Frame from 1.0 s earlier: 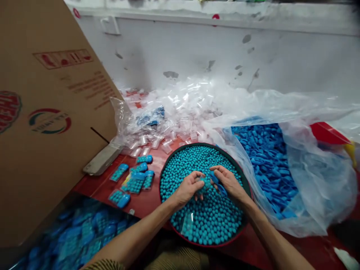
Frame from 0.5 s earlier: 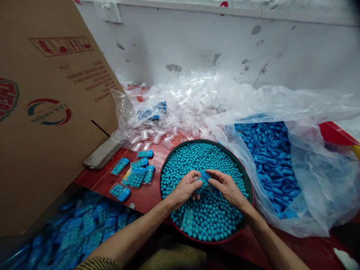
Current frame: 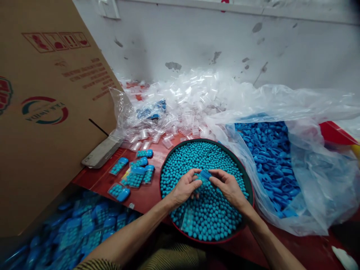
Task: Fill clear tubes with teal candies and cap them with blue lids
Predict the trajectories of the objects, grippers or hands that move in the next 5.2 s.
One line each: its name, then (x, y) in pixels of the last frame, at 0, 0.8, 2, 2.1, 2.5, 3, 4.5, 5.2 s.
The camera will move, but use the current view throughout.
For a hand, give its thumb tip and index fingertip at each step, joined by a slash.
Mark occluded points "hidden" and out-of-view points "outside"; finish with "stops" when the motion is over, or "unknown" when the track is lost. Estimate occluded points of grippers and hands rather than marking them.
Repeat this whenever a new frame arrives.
clear tube of teal candies: (200, 184) (198, 190) (195, 186) (197, 183) (200, 192) (200, 195) (136, 200) (136, 200)
blue lid: (205, 175) (201, 180) (198, 179) (200, 176) (201, 180) (199, 182) (132, 192) (132, 192)
clear tube of teal candies: (188, 220) (188, 220) (188, 220) (188, 220) (188, 220) (188, 220) (191, 197) (202, 195)
left hand: (203, 181)/(203, 174) (204, 183)/(204, 177) (201, 181)/(200, 172) (203, 181)/(201, 168) (209, 187)/(209, 180) (208, 186)/(205, 184) (189, 200)/(195, 187) (207, 194)/(207, 188)
right hand: (210, 178)/(206, 174) (211, 189)/(202, 186) (208, 179)/(207, 164) (206, 182)/(203, 166) (195, 205)/(203, 173) (198, 205)/(200, 176) (196, 204)/(191, 193) (211, 178)/(211, 181)

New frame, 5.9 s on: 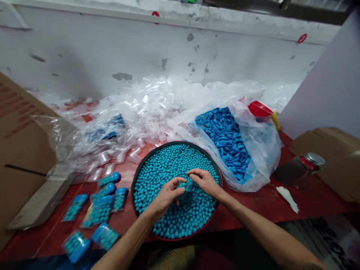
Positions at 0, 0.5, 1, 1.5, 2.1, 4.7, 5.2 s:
clear tube of teal candies: (184, 189) (190, 190) (186, 186) (176, 190) (175, 193) hidden hidden
blue lid: hidden hidden (222, 154) (181, 180) (180, 183) hidden hidden
blue-capped candy tube: (120, 199) (120, 199) (120, 199) (120, 199) (120, 199) (94, 216) hidden
blue-capped candy tube: (100, 210) (100, 210) (100, 210) (100, 210) (100, 210) (82, 242) hidden
left hand: (186, 187)/(186, 182) (189, 191)/(189, 184) (186, 182)/(186, 178) (182, 184)/(181, 173) (181, 188)/(181, 176) (124, 215)/(118, 210) (96, 219)/(93, 213)
right hand: (189, 178)/(185, 177) (202, 178)/(200, 179) (219, 162)/(219, 157) (188, 180)/(182, 178) (186, 186)/(181, 185) unknown

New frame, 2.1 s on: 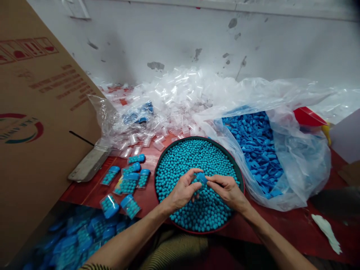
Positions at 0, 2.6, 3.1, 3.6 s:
blue-capped candy tube: (136, 159) (136, 159) (136, 159) (123, 177)
blue-capped candy tube: (143, 178) (122, 186) hidden hidden
blue-capped candy tube: (129, 183) (113, 204) hidden hidden
left hand: (202, 184)/(203, 172) (146, 193)/(141, 186) (125, 190)/(123, 183) (142, 155)/(128, 156)

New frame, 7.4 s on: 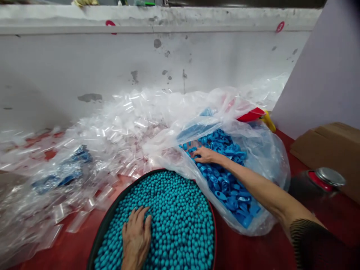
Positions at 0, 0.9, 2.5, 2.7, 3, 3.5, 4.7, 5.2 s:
clear plastic bag of blue lids: (228, 167) (224, 164) (221, 175) stops
bunch of empty clear tubes: hidden hidden hidden hidden hidden (133, 175) (144, 196) (138, 202)
left hand: (147, 218)/(148, 210) (182, 184)/(186, 175) unknown
right hand: (196, 160)/(194, 159) (195, 177)/(190, 172) unknown

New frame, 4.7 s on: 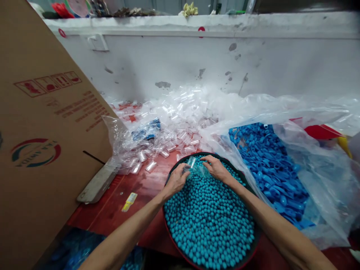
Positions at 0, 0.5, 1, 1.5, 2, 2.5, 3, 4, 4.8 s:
clear tube of teal candies: hidden (197, 190) (194, 202) (211, 191) (209, 194) (211, 193) (210, 199) (211, 202) (213, 204)
blue lid: hidden hidden hidden hidden (266, 180) (254, 176) (223, 185) (215, 194) (216, 199)
left hand: (189, 173)/(191, 168) (200, 196)/(197, 183) (192, 201)/(195, 206) (221, 197)/(216, 191) (216, 192)/(214, 191) (216, 191)/(215, 187) (216, 198)/(216, 191) (217, 206)/(219, 194) (217, 208)/(220, 194)
right hand: (202, 165)/(198, 161) (202, 191)/(201, 193) (236, 190)/(231, 184) (239, 188)/(233, 181) (267, 180)/(263, 174) (257, 174)/(251, 167) (224, 191)/(220, 184) (221, 198)/(216, 189) (222, 203)/(217, 195)

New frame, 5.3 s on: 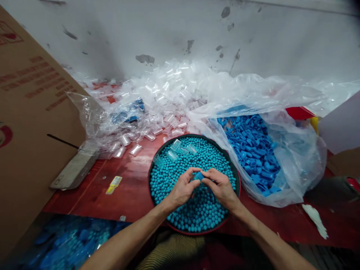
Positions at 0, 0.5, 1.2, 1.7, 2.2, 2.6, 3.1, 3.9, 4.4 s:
clear tube of teal candies: (196, 184) (192, 186) (196, 188) (193, 187) (124, 180) (123, 183) stops
blue lid: (199, 175) (195, 176) (197, 177) (193, 175) (133, 178) (131, 177) stops
clear plastic tube: hidden hidden hidden hidden hidden hidden (175, 164) (189, 168) (175, 179)
left hand: (202, 181)/(202, 173) (196, 176)/(196, 171) (202, 181)/(202, 172) (197, 181)/(198, 174) (136, 168)/(133, 162) (161, 164)/(161, 164) (174, 171)/(176, 162) (185, 177)/(190, 173) (179, 188)/(182, 179)
right hand: (203, 180)/(198, 176) (210, 183)/(206, 171) (190, 195)/(198, 169) (187, 198)/(193, 170) (192, 190)/(189, 175) (210, 174)/(206, 166) (200, 153)/(197, 149) (189, 165)/(188, 166) (182, 158)/(182, 155)

